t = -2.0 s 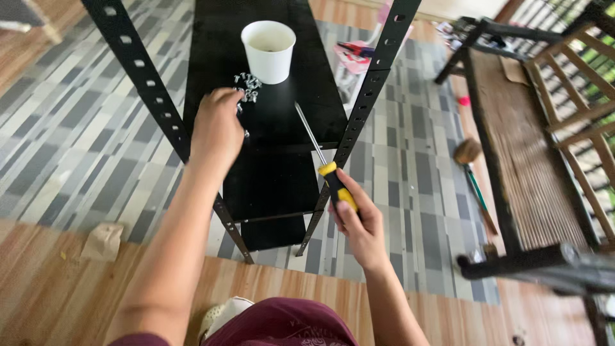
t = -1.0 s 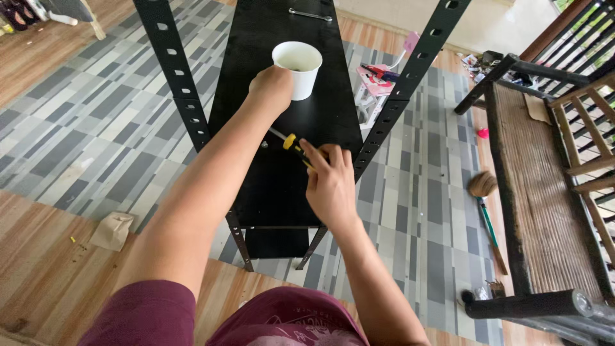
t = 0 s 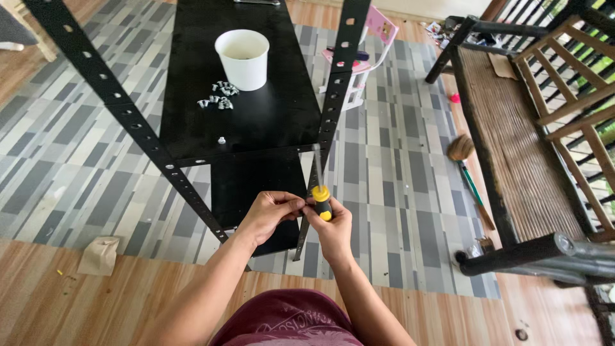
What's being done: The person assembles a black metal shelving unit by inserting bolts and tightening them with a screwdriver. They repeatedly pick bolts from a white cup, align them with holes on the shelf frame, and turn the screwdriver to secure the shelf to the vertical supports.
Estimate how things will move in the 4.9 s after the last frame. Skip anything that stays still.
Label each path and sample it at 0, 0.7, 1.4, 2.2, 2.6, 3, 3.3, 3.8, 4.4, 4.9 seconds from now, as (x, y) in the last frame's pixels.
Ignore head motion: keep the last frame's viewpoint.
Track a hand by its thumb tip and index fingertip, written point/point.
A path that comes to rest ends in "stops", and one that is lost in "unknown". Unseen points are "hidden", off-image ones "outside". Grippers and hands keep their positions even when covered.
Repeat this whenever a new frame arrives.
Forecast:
yellow and black screwdriver: (321, 193) (359, 155) (366, 139) (359, 136) (358, 139) (358, 137) (343, 153) (372, 129) (363, 124) (363, 122)
small silver bolt: (305, 201) (320, 144) (341, 108) (339, 111) (339, 117) (349, 121) (349, 121) (349, 121) (344, 136) (341, 135)
left hand: (300, 203)/(303, 202) (311, 150)/(310, 143) (326, 116)/(324, 113) (321, 117)/(311, 115) (324, 124)/(316, 124) (332, 154)/(334, 149) (330, 161)/(336, 160) (329, 128)/(328, 127) (326, 122)/(333, 121) (324, 115)/(329, 123)
right hand: (307, 208)/(309, 203) (341, 169)/(344, 167) (354, 157)/(356, 154) (347, 155)/(350, 151) (344, 158)/(346, 154) (343, 154)/(345, 151) (339, 163)/(343, 160) (350, 140)/(357, 145) (343, 138)/(351, 142) (343, 137)/(351, 139)

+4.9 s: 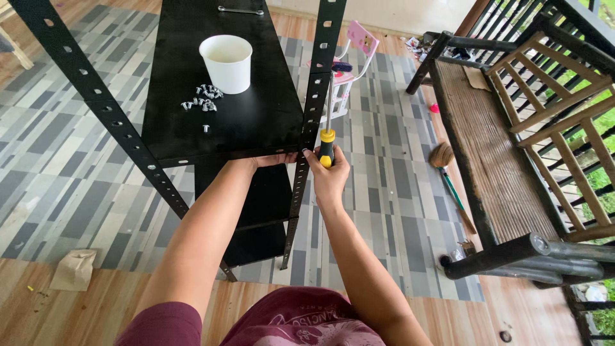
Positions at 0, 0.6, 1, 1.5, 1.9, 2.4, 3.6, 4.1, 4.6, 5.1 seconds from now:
yellow and black screwdriver: (328, 136) (330, 136) (328, 136) (327, 137) (327, 136) (323, 137) (317, 191) (320, 190) (320, 188) (312, 192)
left hand: (290, 128)/(296, 136) (291, 131)/(302, 136) (290, 131)/(301, 137) (293, 140)/(301, 138) (295, 141)/(300, 141) (291, 134)/(297, 139) (283, 124)/(293, 130) (279, 114)/(292, 127) (279, 115)/(292, 122) (281, 119)/(291, 124)
right hand: (307, 151)/(316, 153) (306, 151)/(314, 153) (306, 153)/(314, 154) (306, 153)/(314, 154) (305, 152)/(314, 154) (303, 154)/(310, 158) (321, 221)/(321, 196) (324, 226)/(344, 204) (316, 225)/(344, 207) (306, 225)/(335, 206)

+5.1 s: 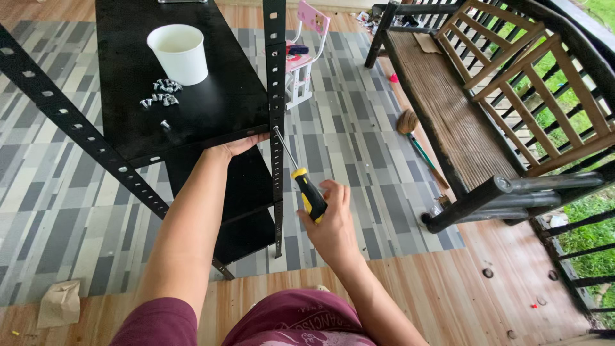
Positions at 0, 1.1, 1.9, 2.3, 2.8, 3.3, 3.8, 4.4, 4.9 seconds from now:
yellow and black screwdriver: (299, 173) (292, 181) (285, 171) (288, 167) (287, 171) (284, 173) (288, 176) (289, 173) (290, 171)
small silver bolt: (276, 129) (266, 141) (268, 127) (268, 128) (263, 132) stops
left hand: (258, 109)/(268, 113) (247, 120)/(259, 123) (260, 117)/(266, 117) (252, 115)/(257, 114) stops
right hand: (298, 206)/(324, 183) (302, 204)/(309, 201) (273, 216)/(294, 179) (302, 195)/(299, 183) (303, 187)/(295, 189) (307, 189)/(294, 200) (299, 198)/(298, 194) (292, 204)/(306, 185) (315, 180)/(302, 191)

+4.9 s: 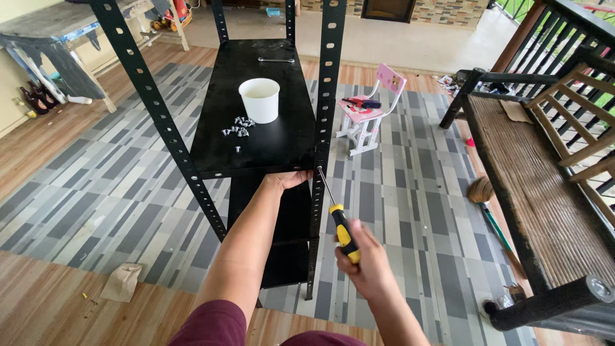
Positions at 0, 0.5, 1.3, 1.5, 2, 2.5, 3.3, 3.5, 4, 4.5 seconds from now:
yellow and black screwdriver: (335, 209) (337, 208) (336, 206) (330, 210) (341, 204) (344, 206) (349, 199) (347, 203) (345, 206) (337, 208)
small silver bolt: (319, 168) (317, 167) (318, 168) (319, 168) (321, 167) (324, 168) (331, 165) (331, 162) (326, 169) (326, 168)
left hand: (311, 158)/(315, 157) (309, 158)/(311, 158) (312, 160)/(312, 159) (313, 160)/(314, 160) (312, 167)/(316, 165) (317, 171)/(316, 169) (313, 161)/(311, 169) (312, 158)/(313, 166) (305, 163)/(305, 172) (307, 163)/(307, 173)
right hand: (358, 222)/(342, 231) (350, 225)/(348, 218) (344, 226)/(350, 211) (335, 231)/(340, 216) (340, 231)/(352, 214) (358, 223)/(358, 206) (358, 214)/(354, 193) (346, 231)/(353, 197) (353, 225)/(345, 206) (336, 237)/(341, 205)

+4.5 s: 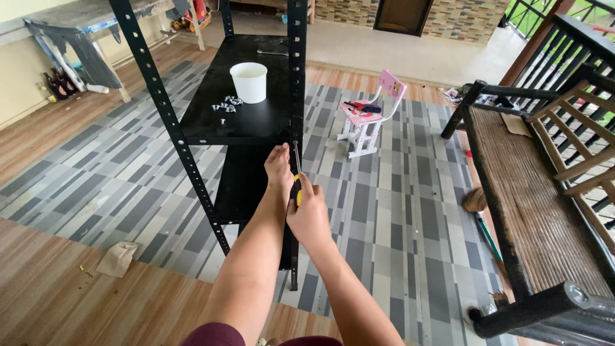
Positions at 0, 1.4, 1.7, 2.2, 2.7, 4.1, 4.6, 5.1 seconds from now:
yellow and black screwdriver: (299, 178) (302, 177) (300, 183) (302, 180) (314, 213) (286, 203) (280, 202) (299, 201)
left hand: (286, 144)/(285, 153) (285, 147)/(287, 156) (287, 149)/(291, 153) (285, 149)/(290, 156) (240, 138)/(241, 138) (228, 106)/(229, 104) (238, 107)/(237, 99) (249, 100)/(254, 100)
right hand: (296, 203)/(303, 175) (306, 184)/(304, 172) (291, 200)/(306, 175) (310, 191)/(308, 172) (313, 228)/(317, 205) (278, 225)/(292, 196) (271, 224)/(288, 195) (284, 223)/(305, 195)

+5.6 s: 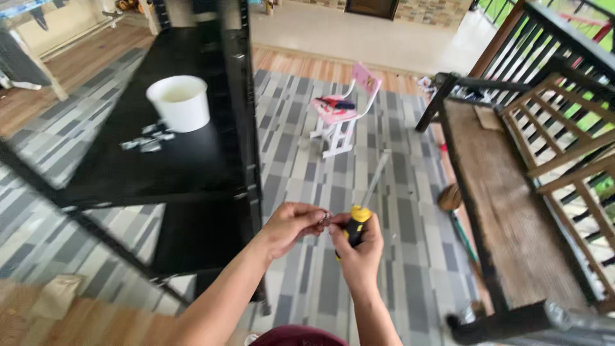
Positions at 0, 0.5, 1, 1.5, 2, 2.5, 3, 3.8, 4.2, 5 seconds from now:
yellow and black screwdriver: (360, 213) (362, 161) (317, 93) (229, 27) (191, 38) (197, 49) (238, 20) (264, 23) (265, 32) (272, 28)
small silver bolt: (326, 217) (347, 175) hidden hidden hidden (192, 56) (242, 33) (238, 36) (243, 32) (227, 39)
left hand: (320, 214)/(327, 216) (337, 178)/(343, 180) (298, 113)/(301, 112) (228, 55)/(225, 50) (196, 62)/(193, 54) (193, 56)/(188, 53) (243, 38)/(241, 33) (238, 38)/(240, 40) (242, 33)/(246, 36) (228, 39)/(225, 41)
right hand: (334, 227)/(344, 220) (354, 173)/(360, 163) (313, 104)/(318, 92) (238, 50)/(230, 33) (206, 56)/(195, 42) (211, 62)/(199, 50) (246, 36)/(240, 23) (271, 35)/(266, 29) (274, 42)/(268, 37) (277, 38)/(271, 34)

